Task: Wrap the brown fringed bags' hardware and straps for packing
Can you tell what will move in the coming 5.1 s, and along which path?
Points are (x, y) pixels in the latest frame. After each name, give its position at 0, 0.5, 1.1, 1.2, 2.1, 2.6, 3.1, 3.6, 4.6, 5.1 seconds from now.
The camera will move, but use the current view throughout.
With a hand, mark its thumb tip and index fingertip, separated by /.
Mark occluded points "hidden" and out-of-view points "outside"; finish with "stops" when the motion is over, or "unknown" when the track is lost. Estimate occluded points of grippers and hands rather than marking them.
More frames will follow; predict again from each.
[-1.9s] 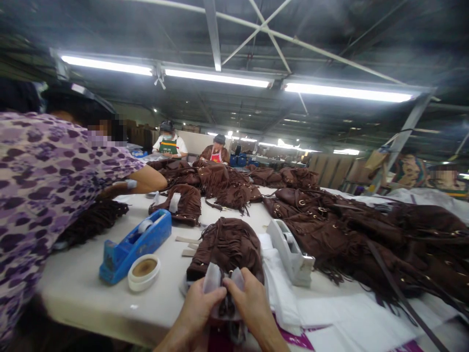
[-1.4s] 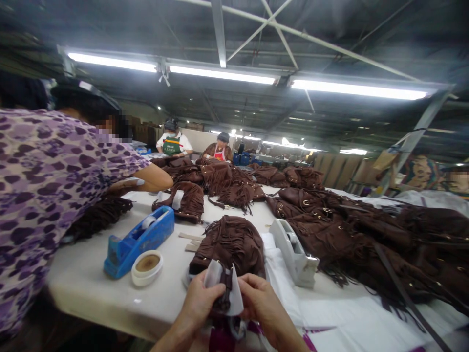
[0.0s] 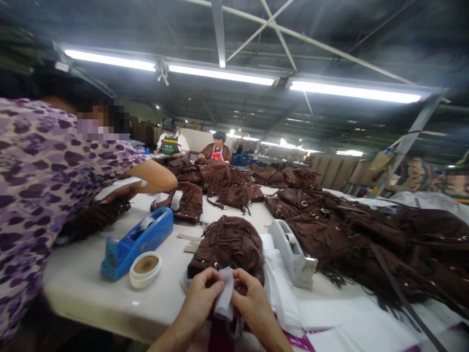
left hand: (226, 284)/(221, 287) (232, 279)/(229, 287) (236, 279)/(231, 277) (235, 279)/(230, 277) (228, 283)/(225, 281) (228, 280)/(224, 279) (227, 279)/(227, 282) (231, 281)/(229, 290) unknown
right hand: (220, 289)/(225, 285) (225, 286)/(232, 291) (228, 279)/(234, 288) (229, 278)/(233, 286) (234, 283)/(237, 287) (230, 284)/(228, 295) (223, 277)/(230, 283) (227, 278)/(227, 279) (298, 236)/(302, 237) unknown

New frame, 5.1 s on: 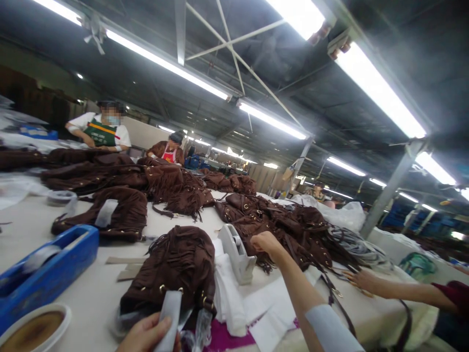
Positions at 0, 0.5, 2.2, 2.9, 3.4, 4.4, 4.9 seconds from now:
brown fringed bag: hidden hidden (173, 274) (172, 274) (174, 276) (180, 274) (185, 259)
small white tissue wrap: hidden hidden (168, 325) (169, 326) (167, 328) (166, 323) (204, 243)
piece of clear tape: (249, 259) (253, 270) (171, 323) hidden hidden hidden hidden

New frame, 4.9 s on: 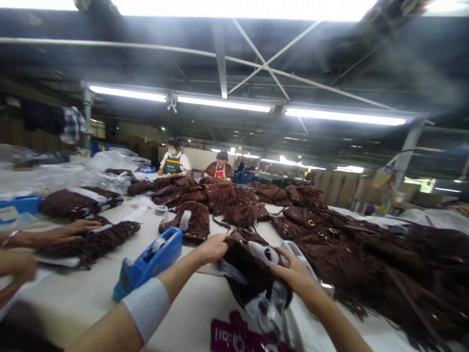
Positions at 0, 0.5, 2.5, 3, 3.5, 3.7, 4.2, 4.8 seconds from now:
brown fringed bag: (248, 266) (243, 229) (161, 200) hidden hidden hidden hidden hidden
small white tissue wrap: (264, 254) (248, 192) hidden hidden hidden hidden hidden hidden
left hand: (232, 251)/(240, 252) (213, 210)/(210, 218) unknown
right hand: (276, 272)/(274, 251) (262, 217)/(255, 208) (339, 329)/(348, 345) outside outside outside outside outside

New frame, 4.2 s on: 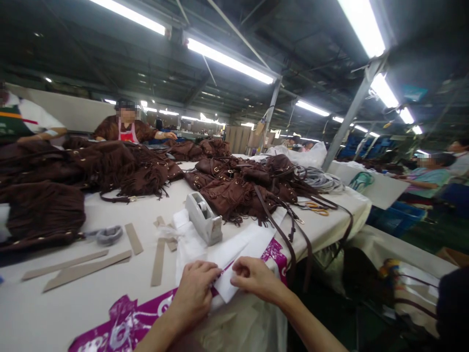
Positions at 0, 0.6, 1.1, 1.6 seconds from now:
long translucent white sleeve: (245, 260) (247, 261) (251, 251) (208, 283)
left hand: (207, 291)/(227, 276) (217, 287)/(223, 289) (238, 277)/(227, 286) (153, 336)/outside
right hand: (238, 274)/(234, 273) (250, 263)/(248, 271) (244, 289)/(236, 293) (238, 276)/(227, 257)

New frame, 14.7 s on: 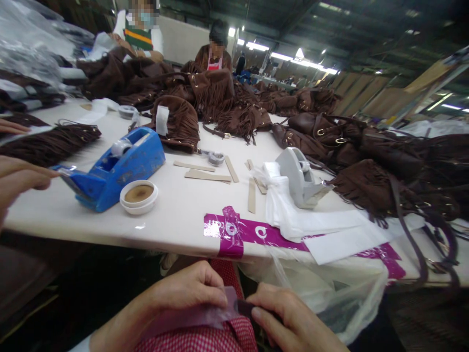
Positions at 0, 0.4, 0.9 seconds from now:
long translucent white sleeve: (202, 315) (202, 318) (188, 347)
brown leather strap: (245, 309) (239, 314) (228, 323)
left hand: (224, 307)/(215, 315) (218, 314)/(208, 319) (217, 342)/(206, 347)
right hand: (249, 309)/(248, 331) (246, 329)/(238, 318) (234, 338)/(238, 348)

